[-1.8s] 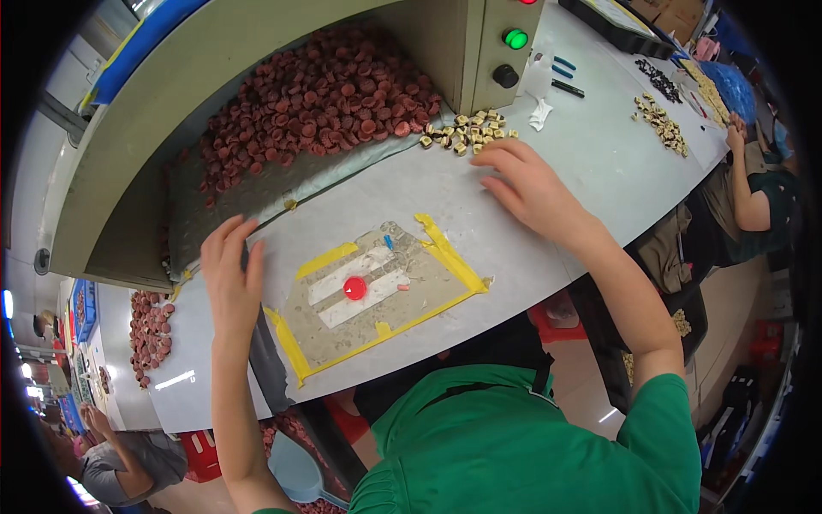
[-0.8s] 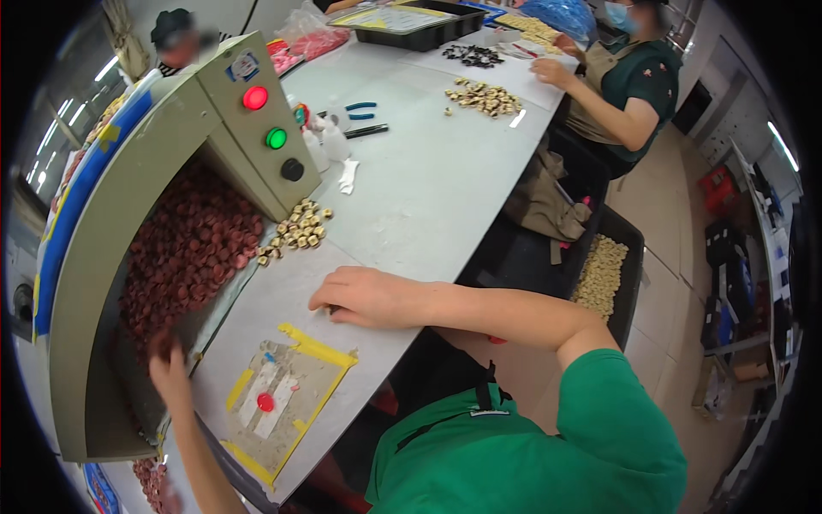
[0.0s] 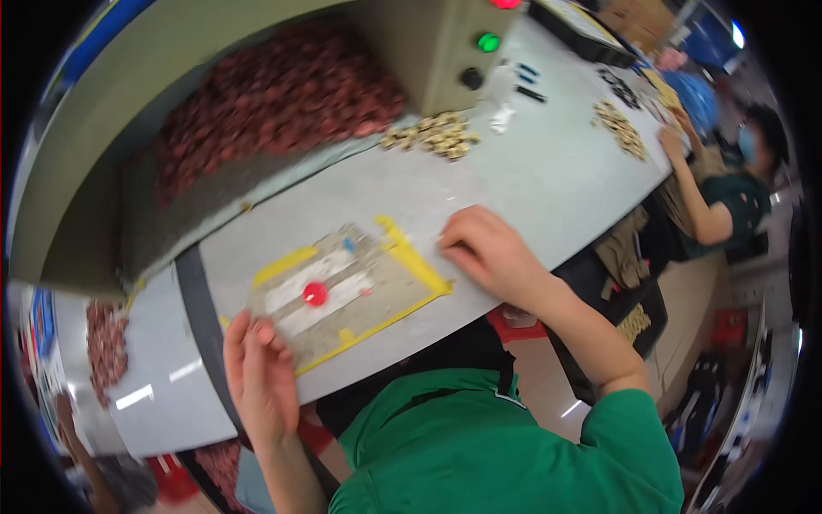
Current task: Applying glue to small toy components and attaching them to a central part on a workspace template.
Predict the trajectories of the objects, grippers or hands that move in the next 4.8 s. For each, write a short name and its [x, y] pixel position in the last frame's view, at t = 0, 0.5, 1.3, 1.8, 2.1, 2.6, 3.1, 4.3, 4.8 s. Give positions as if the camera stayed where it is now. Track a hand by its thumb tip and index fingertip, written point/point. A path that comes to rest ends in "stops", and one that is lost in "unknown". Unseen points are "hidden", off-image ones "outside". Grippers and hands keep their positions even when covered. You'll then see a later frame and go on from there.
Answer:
pink toy cap: [265, 334] [274, 323] [273, 326] [284, 335] [302, 341] [328, 343] [355, 345] hidden hidden
cream and black toy part: [441, 240] [435, 250] [313, 299] [300, 326] [308, 339] [328, 343] [348, 346] hidden hidden
left hand: [254, 343]/[250, 311] [262, 336]/[263, 304] [261, 336]/[265, 307] [283, 346]/[280, 327] [291, 349]/[283, 320] [322, 358]/[322, 311] [333, 350]/[338, 306] [217, 182]/[201, 170] [238, 338]/[241, 310]
right hand: [457, 251]/[457, 243] [449, 252]/[438, 240] [332, 298]/[316, 293] [312, 335]/[298, 317] [313, 348]/[292, 325] [341, 358]/[313, 346] [364, 345]/[349, 336] [426, 227]/[413, 222] [401, 229]/[397, 213]

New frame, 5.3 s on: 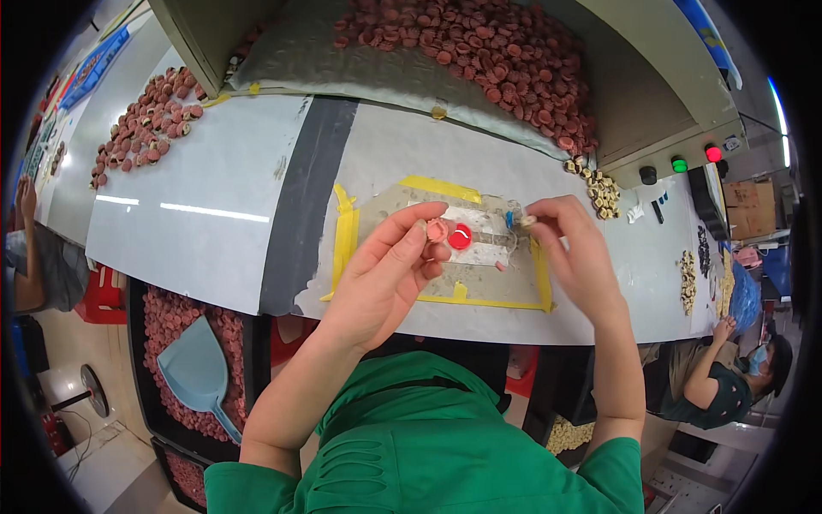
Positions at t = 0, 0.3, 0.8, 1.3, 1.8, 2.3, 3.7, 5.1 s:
pink toy cap: [437, 230] [431, 228] [427, 225] [446, 249] [456, 260] [478, 269] hidden hidden
cream and black toy part: [527, 221] [458, 235] [460, 235] [457, 247] [464, 263] [485, 269] hidden hidden
left hand: [415, 228]/[440, 207] [409, 228]/[431, 201] [407, 226]/[430, 206] [437, 247]/[454, 227] [447, 260]/[455, 224] [481, 270]/[461, 202] [377, 215]/[386, 190] [432, 68]/[434, 56]
right hand: [536, 232]/[536, 216] [481, 246]/[474, 231] [474, 242]/[472, 226] [464, 260]/[465, 235] [467, 279]/[473, 251] [472, 289]/[476, 255] [547, 253]/[542, 233] [563, 246]/[563, 230]

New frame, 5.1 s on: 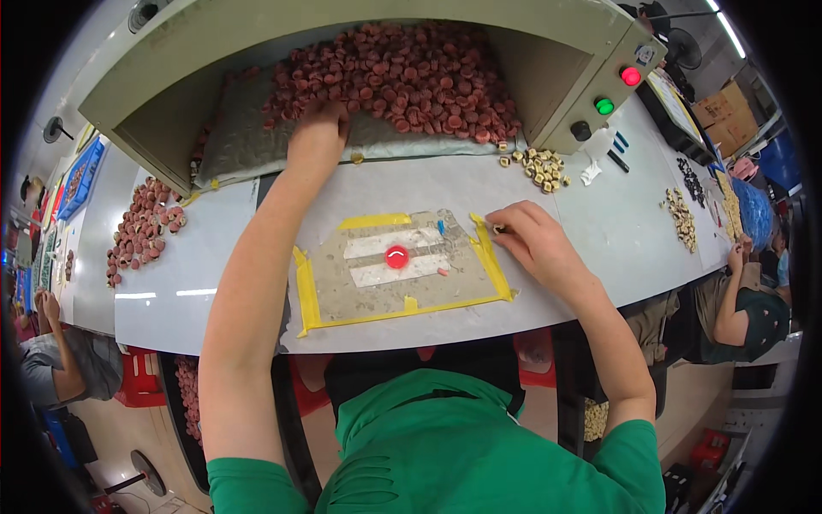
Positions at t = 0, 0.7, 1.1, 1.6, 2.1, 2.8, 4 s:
pink toy cap: hidden [366, 270] [361, 270] [360, 271] [379, 275] [400, 307] [144, 209]
cream and black toy part: [497, 229] [488, 233] [414, 253] [394, 258] [387, 274] [405, 305] hidden
left hand: [346, 125]/[344, 115] [348, 269]/[364, 247] [346, 273]/[364, 250] [346, 277]/[358, 254] [375, 289]/[379, 269] [415, 300]/[402, 249] [176, 263]/[171, 258]
right hand: [503, 239]/[497, 225] [504, 241]/[496, 229] [434, 255]/[424, 244] [413, 260]/[400, 250] [402, 284]/[392, 265] [411, 319]/[402, 297] [702, 334]/[701, 328]

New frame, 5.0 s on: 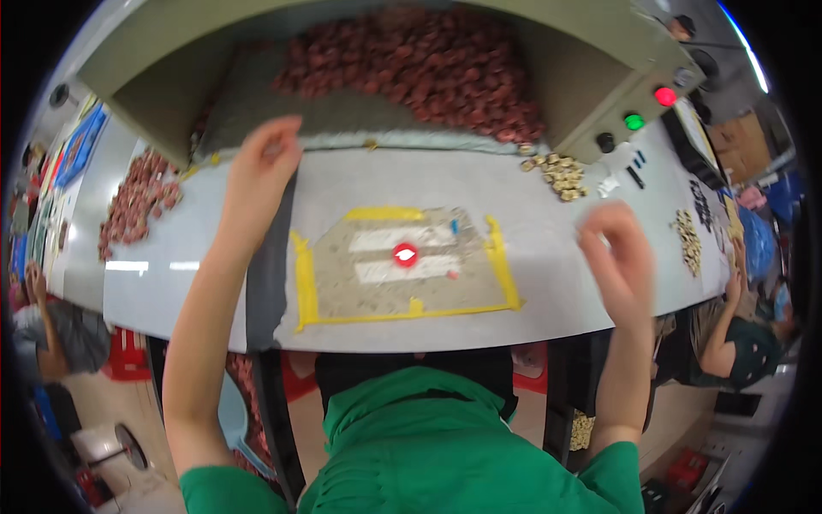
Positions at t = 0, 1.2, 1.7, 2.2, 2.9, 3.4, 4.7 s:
pink toy cap: hidden [383, 281] [372, 265] [362, 267] [387, 269] [410, 282] [445, 300]
cream and black toy part: hidden [515, 215] [511, 219] [405, 260] [397, 266] [418, 282] [439, 300]
left hand: [297, 152]/[296, 130] [369, 287]/[380, 259] [353, 270]/[370, 241] [343, 274]/[356, 244] [372, 278]/[384, 255] [396, 289]/[388, 245] [433, 292]/[441, 262]
right hand: [583, 251]/[584, 243] [515, 228]/[523, 210] [521, 227]/[514, 214] [434, 267]/[412, 250] [415, 273]/[400, 254] [416, 302]/[409, 263] [453, 308]/[444, 291]

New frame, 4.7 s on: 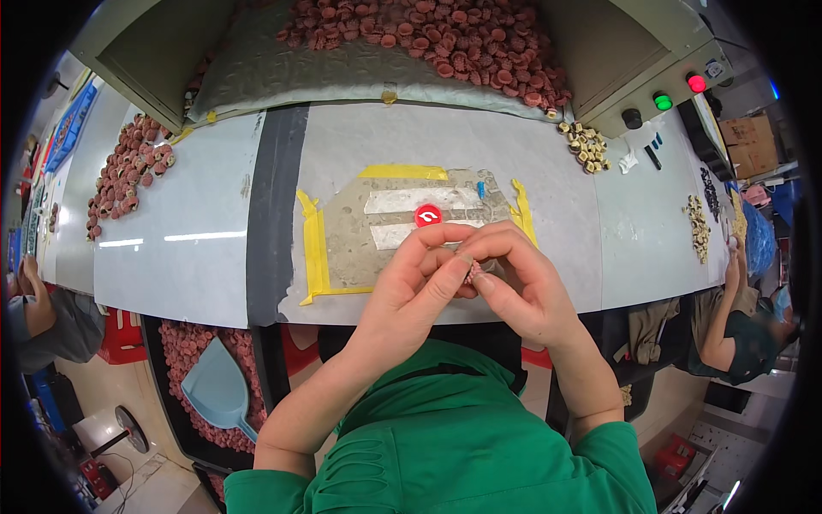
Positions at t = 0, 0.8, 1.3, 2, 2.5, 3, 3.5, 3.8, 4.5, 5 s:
pink toy cap: [473, 270] [126, 193] hidden hidden hidden hidden hidden hidden hidden hidden
pink toy cap: hidden hidden hidden [341, 97] [408, 252] [381, 234] [386, 231] [385, 227] [404, 237] [422, 254]
cream and black toy part: hidden hidden [577, 170] [560, 212] [534, 199] [536, 200] [467, 218] [422, 227] [414, 237] [432, 255]
left hand: [462, 260]/[467, 228] [134, 208]/[128, 195] [275, 115]/[278, 86] [341, 97]/[348, 83] [401, 261]/[407, 227] [362, 239]/[377, 209] [368, 240]/[385, 205] [370, 237]/[384, 205] [381, 245]/[395, 219] [408, 260]/[404, 215]
right hand: [481, 279]/[472, 260] [601, 194]/[601, 176] [581, 184]/[587, 166] [570, 225]/[566, 208] [547, 212]/[537, 196] [550, 205]/[549, 189] [484, 224]/[482, 207] [444, 234]/[434, 217] [429, 242]/[422, 224] [420, 266]/[426, 226]

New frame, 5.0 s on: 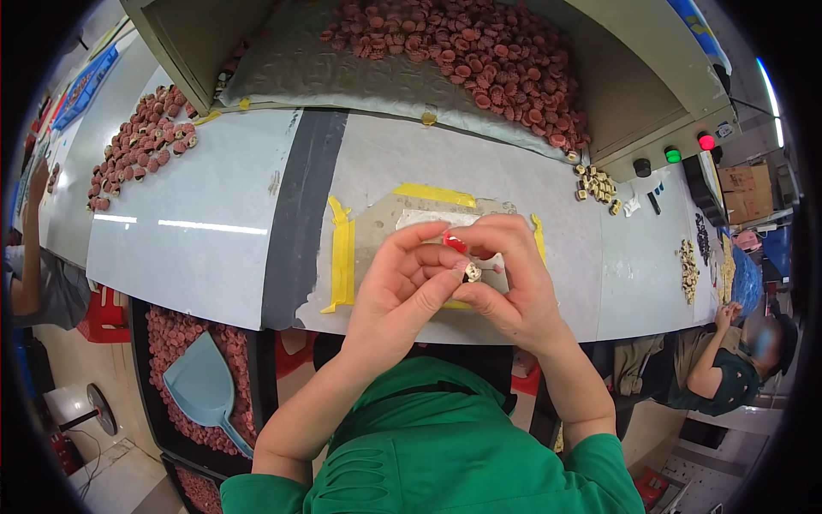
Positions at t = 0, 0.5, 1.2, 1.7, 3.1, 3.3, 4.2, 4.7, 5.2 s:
pink toy cap: [464, 270] [480, 282] [500, 298] hidden hidden hidden hidden hidden hidden
cream and black toy part: [473, 272] [495, 288] [494, 299] hidden hidden hidden hidden hidden hidden
pink toy cap: hidden hidden hidden hidden hidden hidden [413, 66] [351, 149] [429, 249]
cream and black toy part: hidden hidden hidden hidden hidden [583, 188] [572, 214] [564, 230] [489, 245]
left hand: [450, 275]/[448, 231] [487, 284]/[486, 243] [491, 292]/[495, 258] [471, 286]/[473, 246] [296, 124]/[307, 94] [408, 94]/[414, 68] [431, 78]/[424, 69] [366, 163]/[367, 135] [407, 244]/[427, 225]
right hand: [460, 282]/[472, 244] [485, 308]/[484, 282] [510, 302]/[500, 284] [496, 304]/[487, 291] [640, 219]/[633, 209] [586, 205]/[588, 189] [564, 243]/[565, 237] [570, 245]/[569, 233] [508, 257]/[505, 240]

